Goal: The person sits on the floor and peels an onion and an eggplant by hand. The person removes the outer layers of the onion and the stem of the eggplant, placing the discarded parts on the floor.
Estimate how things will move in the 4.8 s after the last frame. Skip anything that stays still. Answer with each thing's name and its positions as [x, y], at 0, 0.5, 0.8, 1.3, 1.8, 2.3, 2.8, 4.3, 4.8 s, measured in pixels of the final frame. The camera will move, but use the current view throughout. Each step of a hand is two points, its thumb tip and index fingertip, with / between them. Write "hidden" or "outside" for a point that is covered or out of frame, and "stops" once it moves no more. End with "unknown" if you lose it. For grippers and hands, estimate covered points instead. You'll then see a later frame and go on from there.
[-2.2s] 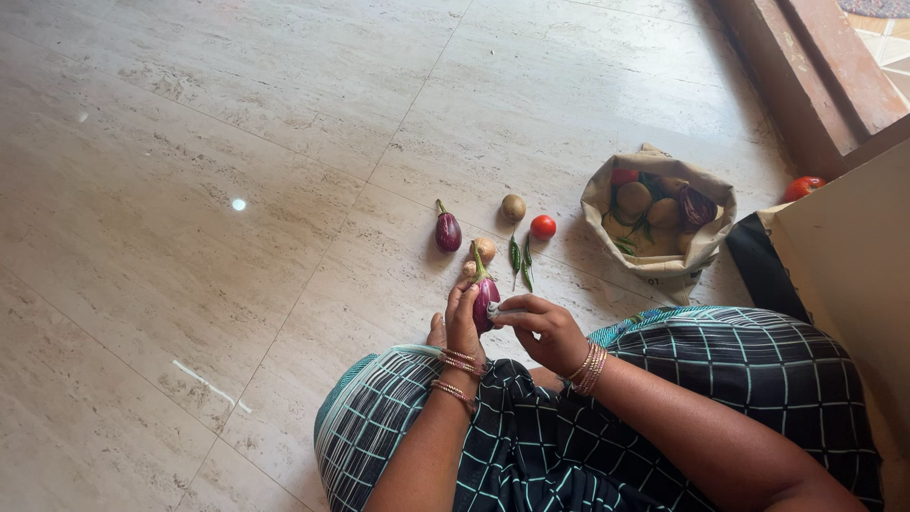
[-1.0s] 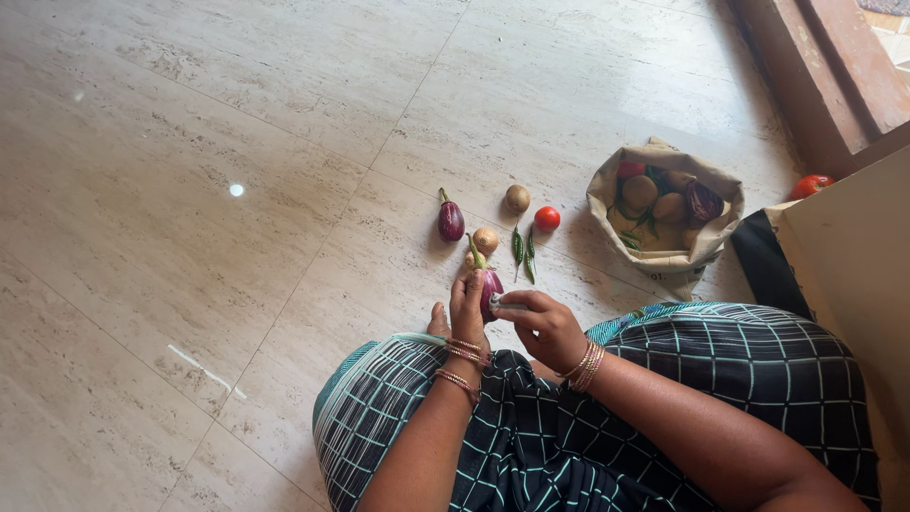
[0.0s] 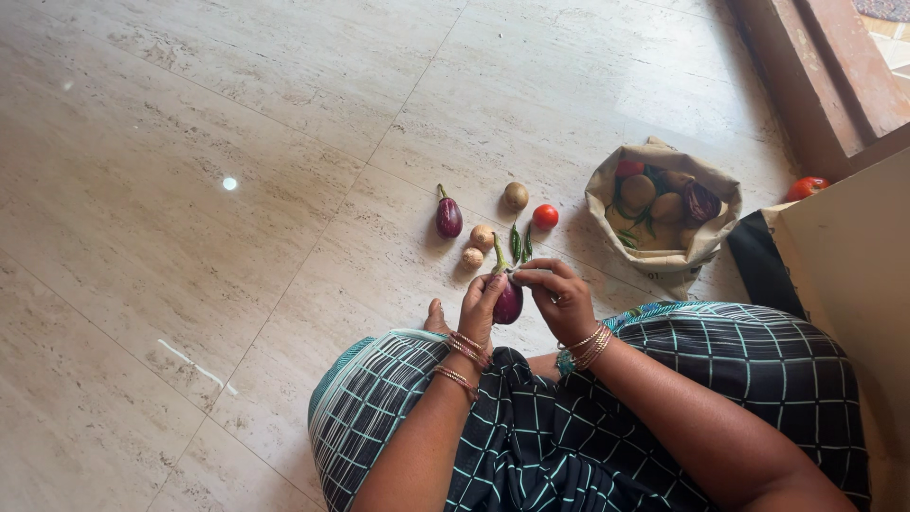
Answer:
left hand: [498, 276]/[503, 275] [488, 271]/[493, 264] [481, 268]/[485, 267] [493, 273]/[497, 269] [498, 276]/[499, 274] [492, 274]/[495, 269] [495, 274]/[502, 273] stops
right hand: [533, 286]/[518, 275] [527, 294]/[511, 286] [523, 300]/[506, 291] [530, 293]/[514, 284] [533, 287]/[518, 278] [530, 289]/[517, 280] [537, 284]/[523, 277] [535, 287]/[521, 277] [533, 290]/[518, 283]

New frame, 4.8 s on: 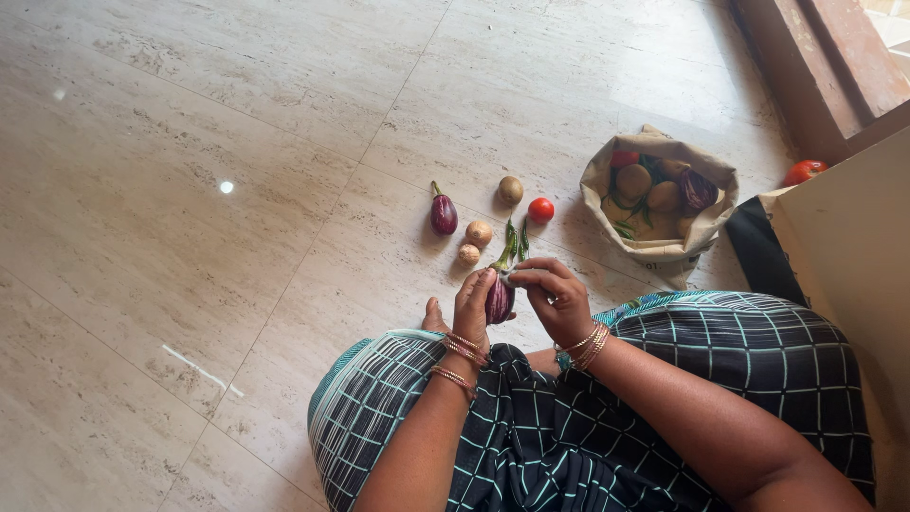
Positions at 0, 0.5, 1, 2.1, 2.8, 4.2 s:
small grey-white wad: [508, 277] [506, 281] [507, 280] [512, 273] [505, 287] [496, 293]
left hand: [486, 272]/[497, 270] [487, 270]/[497, 273] [482, 269]/[495, 274] [494, 273]/[498, 273] [474, 270]/[485, 271] [467, 266]/[480, 269]
right hand: [529, 285]/[514, 278] [528, 286]/[514, 279] [524, 286]/[512, 280] [526, 282]/[516, 276] [520, 294]/[510, 289] [506, 305]/[499, 293]

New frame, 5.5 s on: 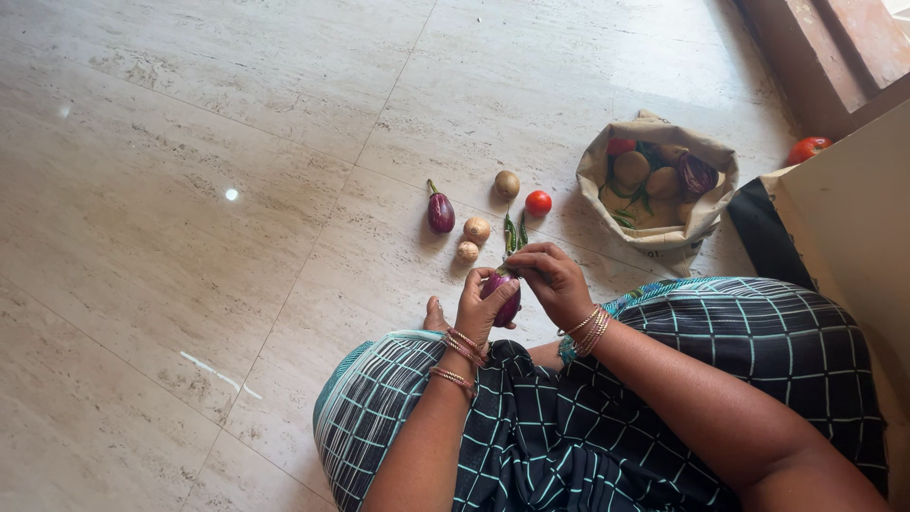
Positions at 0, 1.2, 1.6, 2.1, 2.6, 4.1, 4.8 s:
small grey-white wad: [508, 269] [503, 269] [521, 255] [512, 261] [503, 268] [498, 281] [501, 276]
left hand: [512, 283]/[501, 274] [480, 271]/[486, 272] [491, 274]/[507, 278] [511, 283]/[508, 279] [489, 272]/[492, 273] [483, 267]/[486, 268] [472, 270]/[482, 261]
right hand: [519, 271]/[511, 262] [515, 278]/[509, 270] [532, 262]/[525, 253] [523, 268]/[517, 259] [515, 280]/[509, 271] [513, 294]/[506, 285] [514, 284]/[506, 276]

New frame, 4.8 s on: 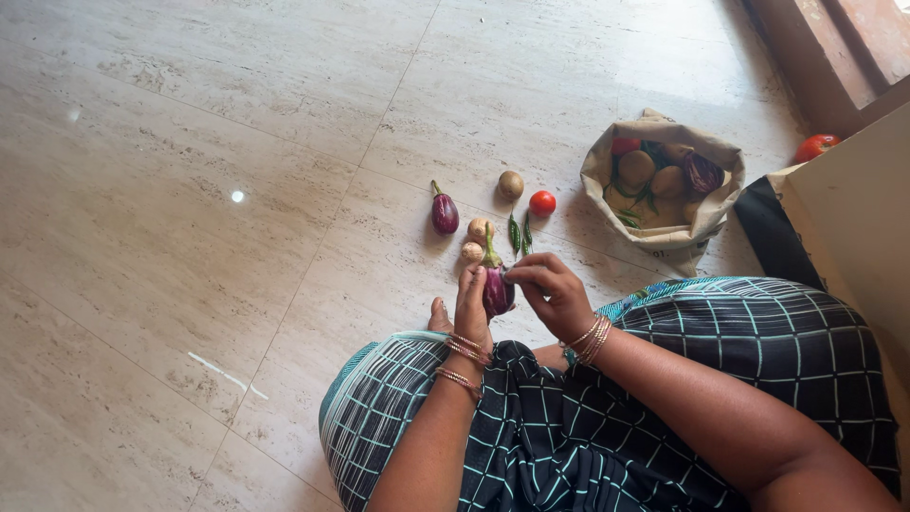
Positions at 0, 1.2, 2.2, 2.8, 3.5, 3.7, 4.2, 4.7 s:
left hand: [478, 270]/[488, 261] [495, 271]/[494, 261] [524, 293]/[495, 255] [527, 298]/[493, 258] [517, 299]/[486, 256] [522, 303]/[494, 259] [507, 296]/[501, 259] [523, 300]/[494, 260]

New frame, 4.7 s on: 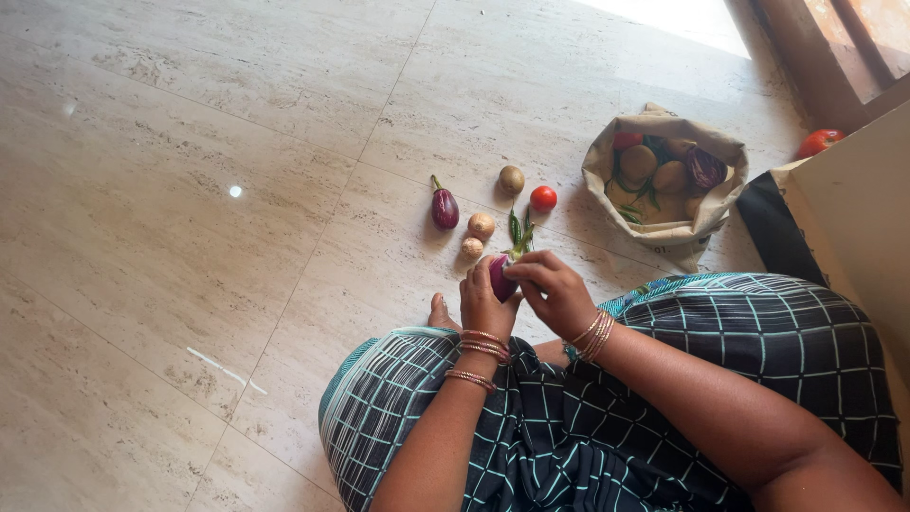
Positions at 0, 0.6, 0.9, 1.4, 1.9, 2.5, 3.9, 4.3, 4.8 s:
left hand: [521, 297]/[492, 256] [525, 287]/[493, 261] [517, 280]/[493, 258] [496, 267]/[486, 255] [501, 268]/[495, 256] [501, 272]/[500, 262] [488, 265]/[491, 261] [487, 262]/[496, 260] [495, 263]/[506, 259]

